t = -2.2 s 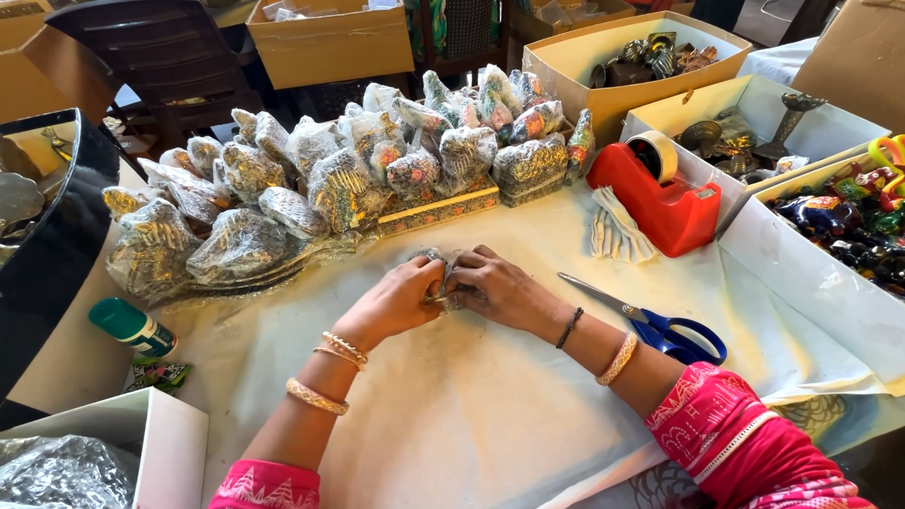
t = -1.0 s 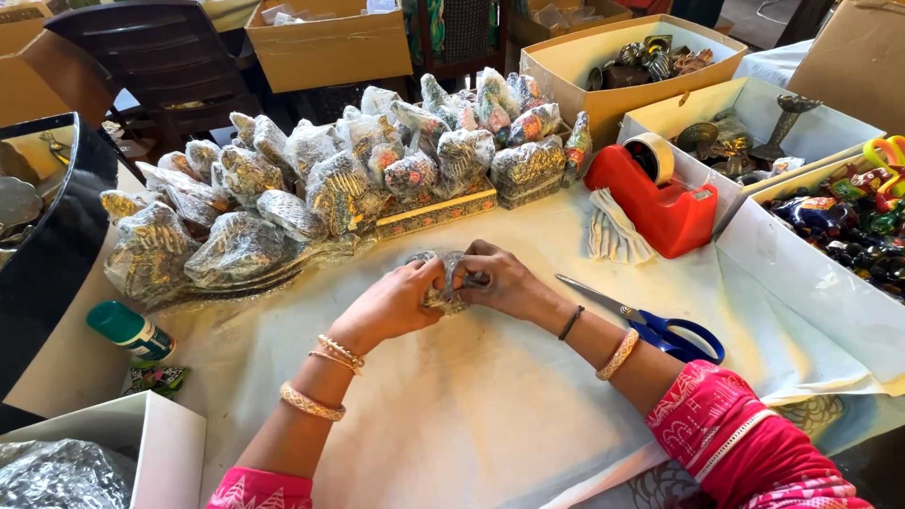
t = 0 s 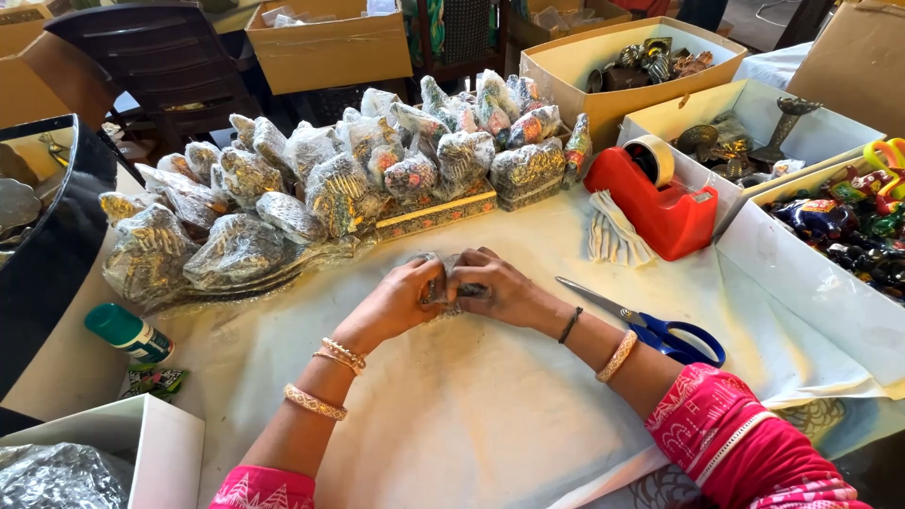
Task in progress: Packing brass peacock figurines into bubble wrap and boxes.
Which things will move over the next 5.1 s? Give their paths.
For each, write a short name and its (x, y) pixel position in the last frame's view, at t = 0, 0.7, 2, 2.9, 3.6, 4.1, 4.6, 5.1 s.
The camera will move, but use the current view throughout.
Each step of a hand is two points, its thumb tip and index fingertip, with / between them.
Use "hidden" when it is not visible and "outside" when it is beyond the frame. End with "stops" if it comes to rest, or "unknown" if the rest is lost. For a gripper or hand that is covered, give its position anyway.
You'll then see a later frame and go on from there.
bubble-wrapped brass peacock figurine: (441, 280) (438, 277) (432, 277) (445, 281) (441, 277) (439, 280) (438, 266) (436, 257)
left hand: (443, 309)/(437, 283) (442, 307)/(440, 280) (411, 264)/(405, 241) (438, 303)/(440, 292) (436, 305)/(436, 296) (417, 265)/(415, 254) (396, 253)/(405, 237) (422, 256)/(422, 230)
right hand: (457, 308)/(453, 294) (451, 310)/(446, 294) (457, 305)/(446, 286) (464, 288)/(456, 270) (453, 304)/(451, 284) (465, 297)/(454, 286) (472, 274)/(464, 260) (472, 257)/(453, 244)

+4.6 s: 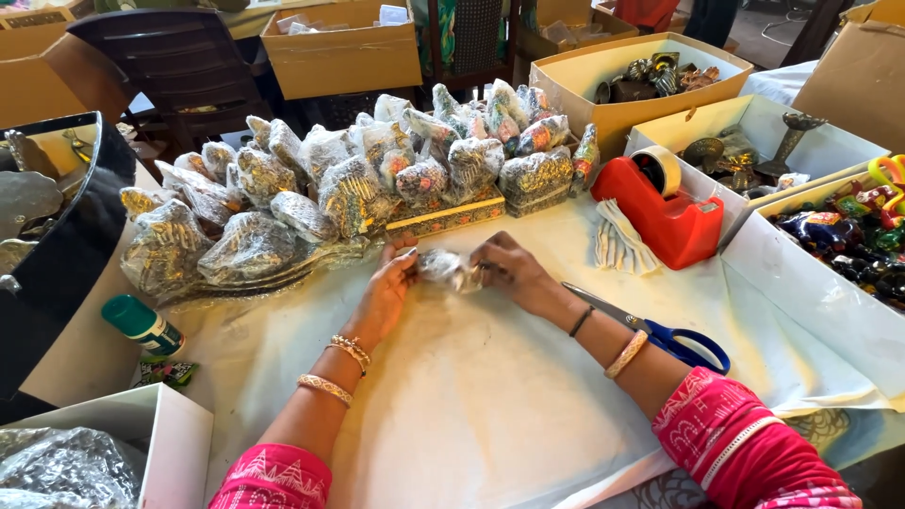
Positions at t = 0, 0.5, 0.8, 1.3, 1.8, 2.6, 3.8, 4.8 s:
bubble-wrapped brass peacock figurine: (447, 270) (448, 262) (458, 256) (457, 227) (451, 248) (112, 347) outside outside
left hand: (406, 256)/(414, 242) (432, 260)/(432, 234) (438, 256)/(425, 230) (430, 235)/(414, 213) (428, 281)/(398, 260) (103, 370)/outside outside outside
right hand: (480, 279)/(473, 265) (480, 262)/(462, 249) (489, 260)/(468, 264) (490, 240)/(457, 242) (475, 249)/(454, 245) (478, 244)/(456, 262) (478, 249)/(458, 264) (477, 254)/(460, 268)

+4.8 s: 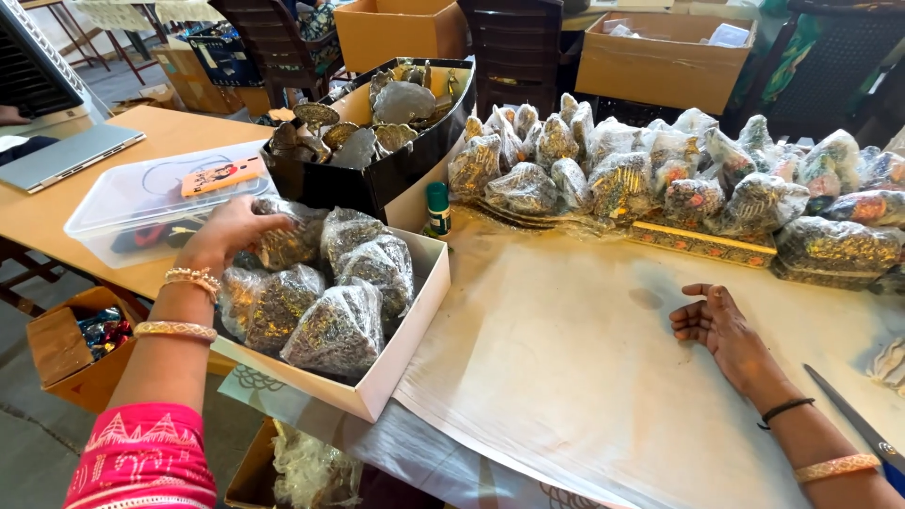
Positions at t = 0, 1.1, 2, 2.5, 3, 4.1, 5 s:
blue-handled scissors: (875, 441) (875, 441) (875, 441) (875, 441) outside outside outside
left hand: (291, 222)/(276, 221) (304, 195)/(276, 170) (729, 182)/(737, 172) (727, 358)/(743, 328) (749, 415)/(775, 360) (748, 420)/(789, 376) (749, 423)/(789, 378)
right hand: (716, 287)/(685, 293) (720, 291)/(692, 296) (677, 347)/(677, 329) (813, 376)/(831, 350) (852, 465)/(881, 435) unknown

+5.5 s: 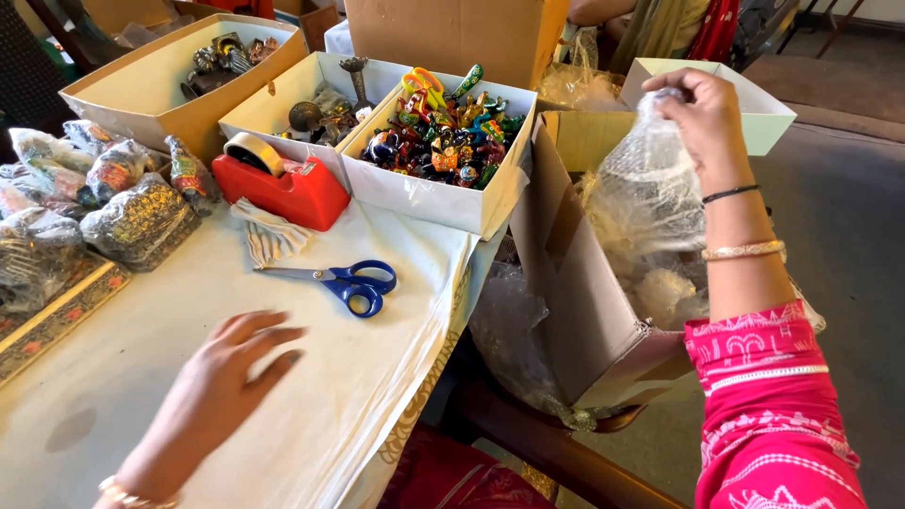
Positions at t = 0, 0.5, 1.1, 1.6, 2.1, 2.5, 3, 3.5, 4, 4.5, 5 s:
clear bubble wrap sheet: (646, 181) (578, 164) (386, 202) (172, 336) (180, 384) (202, 400) (188, 398) (88, 399) (109, 404) (150, 411) (151, 409)
left hand: (295, 361)/(301, 331) (533, 230)/(533, 212) (240, 190)/(249, 212) outside outside (28, 371)/(85, 368) (80, 360)/(77, 363) outside outside outside outside
right hand: (656, 94)/(652, 83) (546, 221)/(533, 199) (584, 231)/(579, 209) (489, 187)/(489, 165) (161, 292)/(179, 273) (127, 339)/(119, 324) (101, 333)/(61, 317) (212, 275)/(203, 255) (195, 229)/(202, 202) (295, 311)/(281, 305) (279, 278)/(302, 260)

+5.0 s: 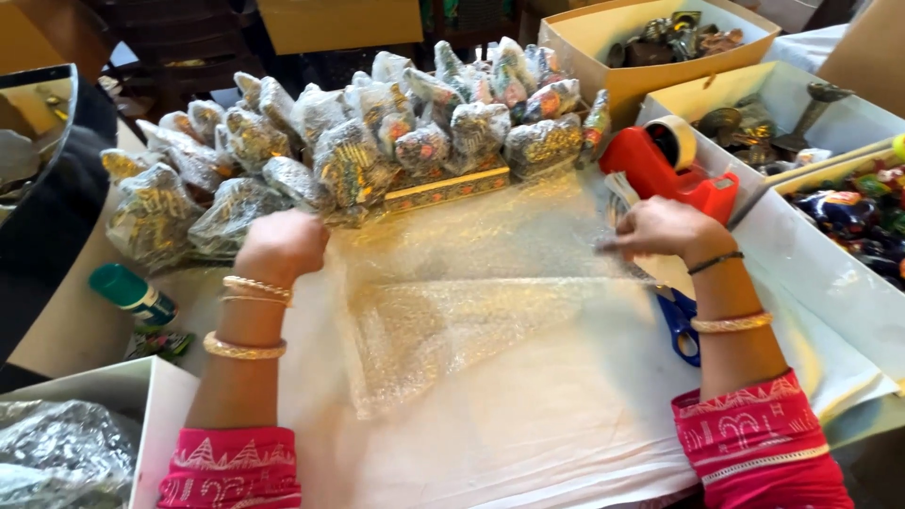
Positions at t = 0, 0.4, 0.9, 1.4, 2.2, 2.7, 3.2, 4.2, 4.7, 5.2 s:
clear bubble wrap sheet: (455, 290) (446, 287) (469, 297) (481, 290) (462, 309) (449, 284) stops
blue-handled scissors: (669, 300) (669, 300) (669, 300) (669, 300) (657, 296) (678, 327) (690, 391) (633, 367) (632, 363) (624, 351)
left hand: (316, 242)/(307, 245) (318, 310)/(320, 285) (455, 261)/(428, 241) (458, 279)/(447, 232) (523, 303)/(513, 252) (543, 315)/(530, 252) (545, 312)/(532, 249) stops
right hand: (603, 258)/(629, 254) (569, 289)/(551, 240) (572, 286)/(567, 249) (599, 286)/(585, 246) (661, 336)/(670, 314) (695, 369)/(706, 323) (726, 429)/(701, 396) (657, 381)/(646, 396) (656, 375)/(647, 395) (646, 363)/(650, 384)

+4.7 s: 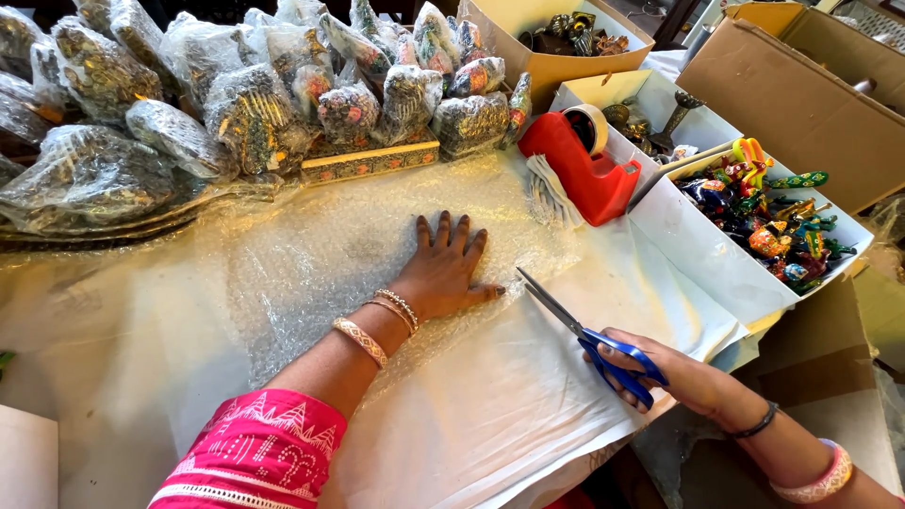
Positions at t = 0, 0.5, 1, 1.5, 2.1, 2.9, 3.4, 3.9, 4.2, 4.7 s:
blue-handled scissors: (587, 336) (577, 326) (569, 314) (561, 308) (559, 303) (547, 291) (543, 284) (541, 280) (538, 276) (534, 272)
right hand: (605, 346)/(590, 366) (592, 336)/(590, 356) (584, 321)/(570, 345) (576, 314)/(563, 339) (571, 305)/(559, 331) (559, 290)/(549, 319) (554, 284)/(557, 314) (548, 281)/(554, 310) (550, 276)/(554, 307) (543, 272)/(552, 301)

